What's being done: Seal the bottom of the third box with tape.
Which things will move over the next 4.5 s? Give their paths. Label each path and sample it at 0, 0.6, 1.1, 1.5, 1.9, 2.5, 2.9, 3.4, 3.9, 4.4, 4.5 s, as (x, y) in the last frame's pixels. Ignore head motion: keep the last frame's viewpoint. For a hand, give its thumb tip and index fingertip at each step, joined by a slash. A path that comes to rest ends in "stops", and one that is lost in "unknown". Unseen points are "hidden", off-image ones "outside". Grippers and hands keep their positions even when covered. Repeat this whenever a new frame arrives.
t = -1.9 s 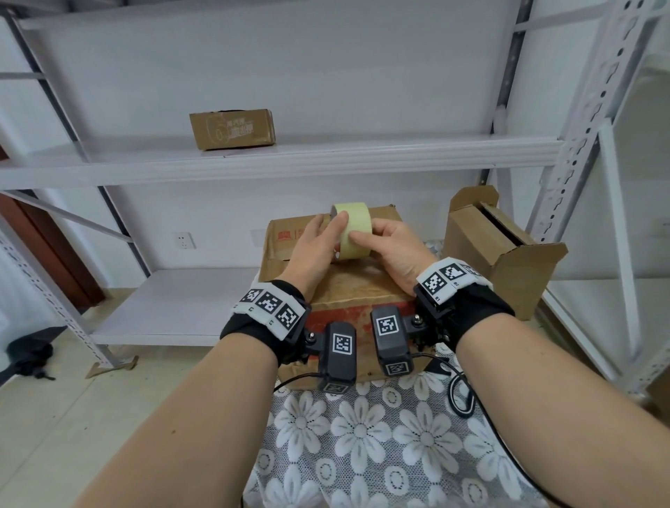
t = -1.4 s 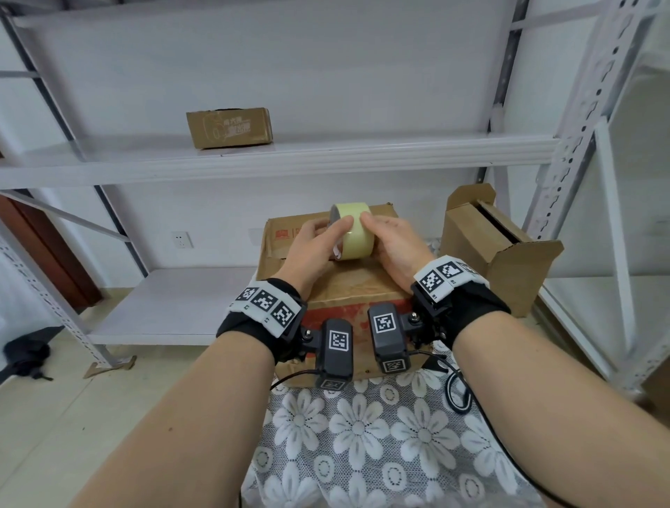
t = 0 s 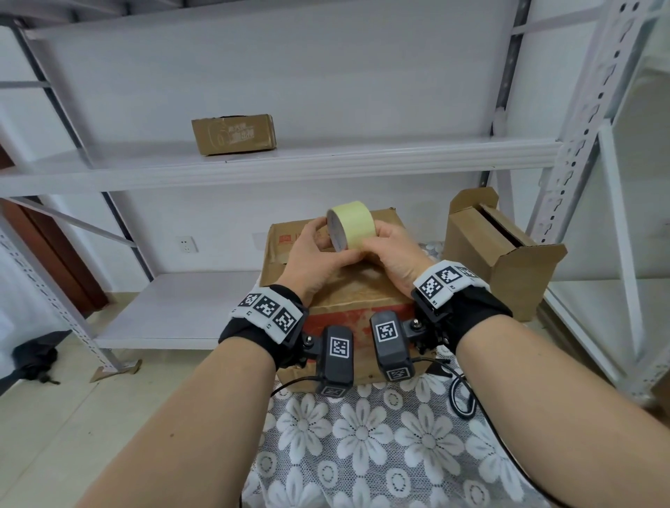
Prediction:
left hand: (365, 256)/(330, 221) (365, 264)/(332, 218) (368, 264)/(332, 214) (374, 268)/(331, 213) (371, 258)/(331, 224) (370, 249)/(334, 225) (364, 226)/(350, 234) (364, 266)/(331, 217) (363, 251)/(334, 218) (361, 225)/(343, 222) (354, 222)/(347, 228)
right hand: (354, 251)/(342, 241) (367, 247)/(348, 243) (361, 242)/(348, 241) (349, 247)/(347, 241) (353, 246)/(348, 238) (367, 235)/(355, 234) (367, 226)/(349, 229) (357, 229)/(351, 233) (356, 233)/(349, 222) (364, 222)/(350, 219) (357, 229)/(347, 219)

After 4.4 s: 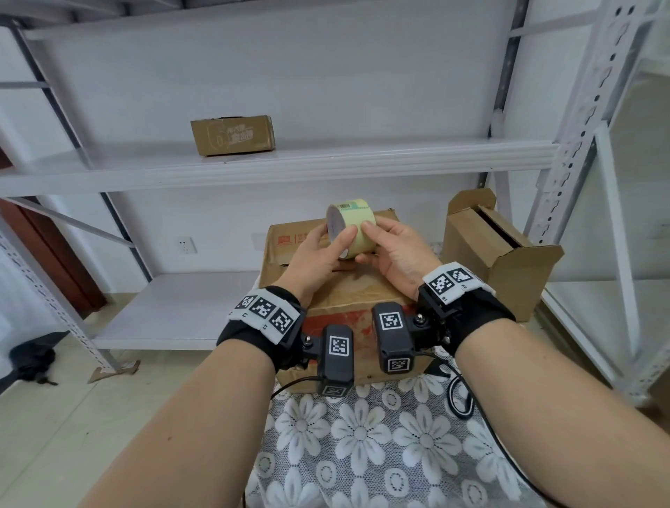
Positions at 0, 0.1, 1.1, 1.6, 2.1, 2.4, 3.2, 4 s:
pale yellow tape roll: (352, 228) (351, 227) (343, 233) (344, 234) (344, 232) (342, 236) (339, 232) (335, 229)
left hand: (360, 226)/(342, 223) (353, 223)/(346, 229) (338, 210)/(319, 209) (363, 261)/(331, 229) (351, 233)/(339, 233) (355, 256)/(325, 222) (351, 253)/(321, 227) (348, 243)/(320, 222)
right hand: (362, 223)/(349, 220) (356, 230)/(346, 220) (339, 240)/(335, 235) (338, 229)/(342, 237) (359, 217)/(347, 223) (344, 221)/(349, 236) (332, 231)/(338, 234) (352, 230)/(343, 222)

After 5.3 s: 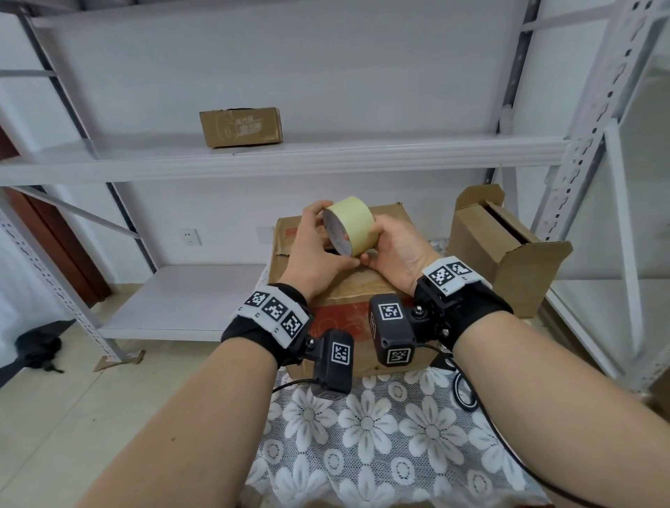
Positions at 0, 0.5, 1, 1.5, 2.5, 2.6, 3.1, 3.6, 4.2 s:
left hand: (361, 262)/(333, 205) (364, 261)/(331, 207) (365, 262)/(329, 210) (365, 264)/(329, 213) (364, 265)/(326, 216) (364, 264)/(325, 215) (365, 264)/(325, 218) (365, 246)/(325, 219) (359, 236)/(342, 243)
right hand: (365, 229)/(353, 223) (365, 222)/(354, 223) (361, 212)/(346, 221) (368, 224)/(367, 225) (363, 224)/(357, 223) (363, 226)/(360, 223) (357, 227)/(352, 224) (365, 234)/(359, 218) (359, 219)/(365, 214)

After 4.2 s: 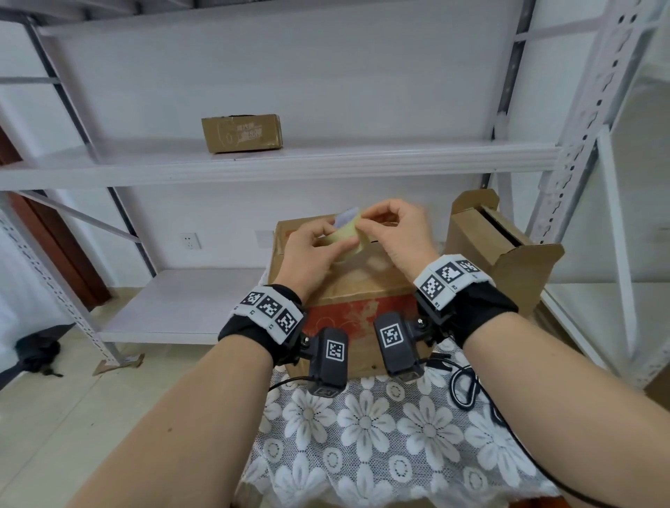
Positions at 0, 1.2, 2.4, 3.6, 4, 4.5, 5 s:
pale yellow tape roll: (344, 230) (344, 234) (344, 234) (343, 234) (345, 234) (346, 235) (351, 246)
left hand: (357, 239)/(341, 246) (363, 249)/(342, 257) stops
right hand: (358, 223)/(363, 218) (363, 235)/(362, 237) (360, 232)/(359, 225) (360, 230)/(358, 231) (360, 235)/(361, 234) (370, 229)/(370, 234) (358, 240)/(364, 231)

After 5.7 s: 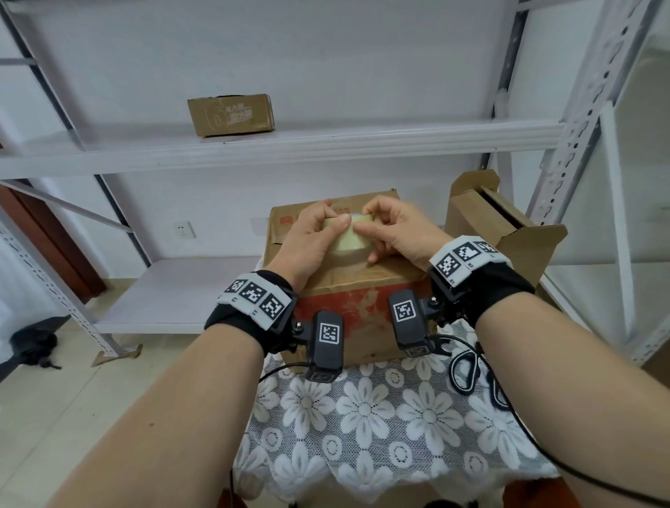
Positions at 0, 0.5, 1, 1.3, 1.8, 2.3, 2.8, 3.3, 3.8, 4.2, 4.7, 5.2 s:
left hand: (346, 215)/(343, 227) (348, 219)/(343, 231) (348, 216)/(347, 225) (357, 227)/(355, 219) (361, 234)/(358, 229) (361, 229)/(357, 229) (361, 231)/(358, 233) (362, 229)/(360, 229) (365, 234)/(361, 234) (365, 234)/(362, 234) (363, 227)/(362, 228) (365, 229)/(364, 230)
right hand: (354, 227)/(363, 220) (354, 224)/(363, 225) (357, 219)/(367, 214) (361, 220)/(367, 219) (365, 229)/(366, 238) (364, 223)/(365, 223) (363, 225)/(362, 242) (370, 226)/(366, 226) (365, 227)/(364, 235) (363, 231)/(368, 239) (364, 224)/(367, 228) (367, 225)/(370, 233)

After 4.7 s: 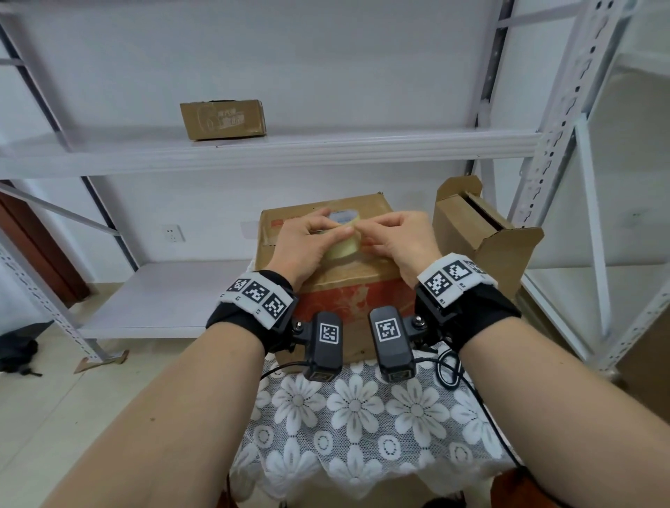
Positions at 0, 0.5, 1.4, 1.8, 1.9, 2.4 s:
pale yellow tape roll: (341, 234) (343, 234) (348, 225) (342, 221) (340, 221) (343, 214)
left hand: (353, 227)/(352, 229) (355, 229)/(354, 230) (337, 211)/(316, 202) (374, 237)/(335, 217) (373, 230)/(336, 219) (330, 209)/(328, 217)
right hand: (354, 224)/(357, 229) (357, 226)/(360, 233) (366, 223)/(378, 215) (352, 221)/(358, 206) (351, 219)/(359, 207) (357, 215)/(364, 189)

